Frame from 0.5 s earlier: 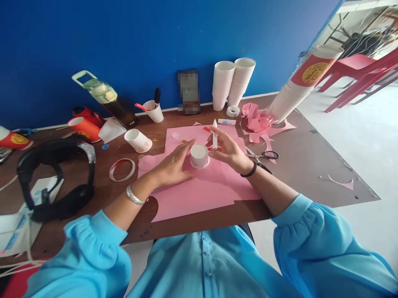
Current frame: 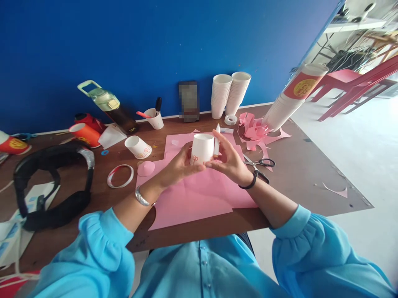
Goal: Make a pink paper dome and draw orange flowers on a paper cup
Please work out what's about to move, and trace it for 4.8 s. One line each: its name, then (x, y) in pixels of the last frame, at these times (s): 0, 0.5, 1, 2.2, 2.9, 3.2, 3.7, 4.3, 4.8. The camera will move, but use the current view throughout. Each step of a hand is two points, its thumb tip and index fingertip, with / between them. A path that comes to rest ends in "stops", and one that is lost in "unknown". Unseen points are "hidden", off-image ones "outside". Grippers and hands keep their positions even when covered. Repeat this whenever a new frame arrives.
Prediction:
white paper cup with drawn flowers: (203, 149) (197, 156) (198, 155) stops
white marker with orange tip: (217, 141) (220, 154) (224, 170) (226, 181) stops
left hand: (207, 168)/(208, 142) (209, 170)/(200, 151) (210, 171)/(203, 153) stops

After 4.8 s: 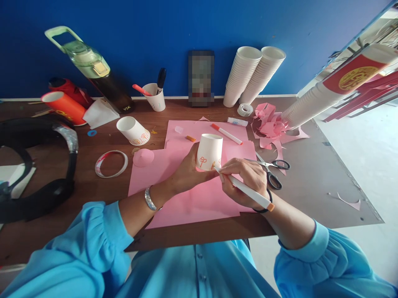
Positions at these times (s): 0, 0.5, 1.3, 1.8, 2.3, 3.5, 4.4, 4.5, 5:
white marker with orange tip: (245, 189) (246, 189) (245, 189) (245, 189) (245, 189) (246, 152) (238, 160) (242, 161) (249, 188)
left hand: (223, 174)/(211, 148) (223, 174)/(211, 149) (224, 177)/(212, 152) (222, 177)/(212, 150) (222, 176)/(211, 150) (209, 170)/(214, 147) (212, 175)/(213, 149) (212, 174)/(213, 151) (212, 170)/(215, 152)
right hand: (225, 172)/(223, 176) (225, 172)/(222, 176) (223, 170)/(222, 176) (223, 172)/(222, 177) (224, 172)/(222, 177) (217, 175)/(235, 128) (214, 172)/(223, 140) (219, 173)/(228, 140) (227, 174)/(230, 176)

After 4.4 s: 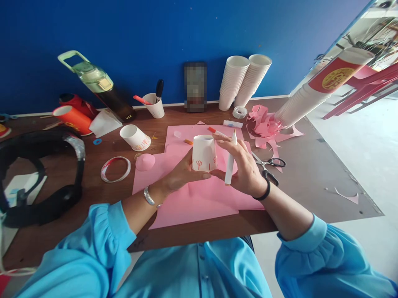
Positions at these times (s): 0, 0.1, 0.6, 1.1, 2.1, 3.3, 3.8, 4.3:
white marker with orange tip: (231, 159) (233, 159) (240, 184) (238, 183) (238, 181) (240, 185) stops
right hand: (210, 172)/(215, 141) (214, 172)/(219, 141) (221, 172)/(223, 174) (219, 170)/(220, 174) (221, 167)/(220, 171) (222, 171)/(221, 175) stops

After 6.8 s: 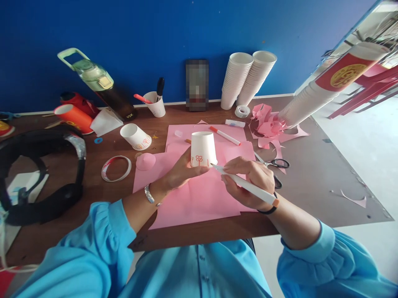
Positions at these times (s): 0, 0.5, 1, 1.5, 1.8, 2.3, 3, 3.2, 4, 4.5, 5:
white marker with orange tip: (245, 185) (241, 183) (241, 182) (241, 181) (241, 183) (243, 185) (241, 184) (241, 185) (241, 185) (248, 158) (232, 152)
left hand: (209, 169)/(210, 153) (210, 170)/(210, 151) (212, 169)/(211, 155) (211, 169)/(210, 154) (211, 169)/(210, 152) (212, 169)/(211, 153) (212, 171)/(210, 155) (213, 171)/(211, 155) (213, 170)/(211, 155) (205, 168)/(210, 150) (212, 175)/(213, 146)
right hand: (224, 172)/(225, 174) (222, 171)/(222, 173) (222, 169)/(222, 171) (224, 168)/(224, 171) (222, 169)/(224, 174) (224, 170)/(224, 176) (222, 169)/(222, 174) (222, 170)/(221, 174) (222, 171)/(222, 176) (222, 168)/(232, 142) (211, 171)/(219, 138)

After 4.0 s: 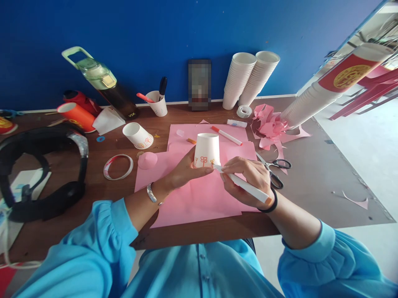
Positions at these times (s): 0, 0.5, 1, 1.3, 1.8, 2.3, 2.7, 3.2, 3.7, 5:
white marker with orange tip: (243, 185) (251, 158) (235, 151) (239, 150) (243, 153) (242, 185) stops
left hand: (215, 169)/(213, 155) (208, 168)/(212, 150) (214, 175)/(216, 145) (209, 169)/(215, 150) (212, 170)/(212, 152) (214, 169)/(214, 154) stops
right hand: (224, 170)/(224, 175) (224, 168)/(235, 142) (213, 170)/(222, 138) (214, 171)/(226, 134) (221, 169)/(230, 137) (226, 173)/(225, 175) (224, 172)/(223, 175) (225, 170)/(224, 173) (227, 168)/(225, 172) (226, 172)/(223, 174)

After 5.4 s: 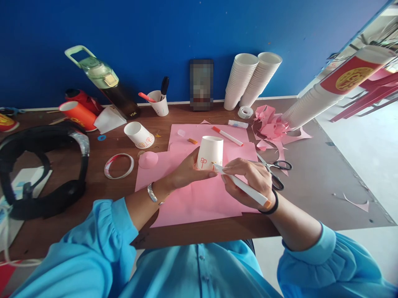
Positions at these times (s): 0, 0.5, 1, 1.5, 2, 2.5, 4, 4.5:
white marker with orange tip: (243, 186) (243, 187) (244, 187) (239, 152) (235, 153) (237, 152) (250, 186) (246, 186)
left hand: (218, 174)/(215, 156) (218, 172)/(216, 155) (218, 171)/(216, 156) (207, 170)/(215, 154) (218, 172)/(216, 146) (210, 175)/(216, 149) (210, 169)/(216, 152) (212, 171)/(216, 155)
right hand: (226, 172)/(225, 175) (226, 173)/(225, 176) (228, 174)/(226, 177) (216, 177)/(229, 137) (215, 169)/(224, 141) (214, 171)/(225, 141) (230, 175)/(227, 177) (227, 175)/(225, 178)

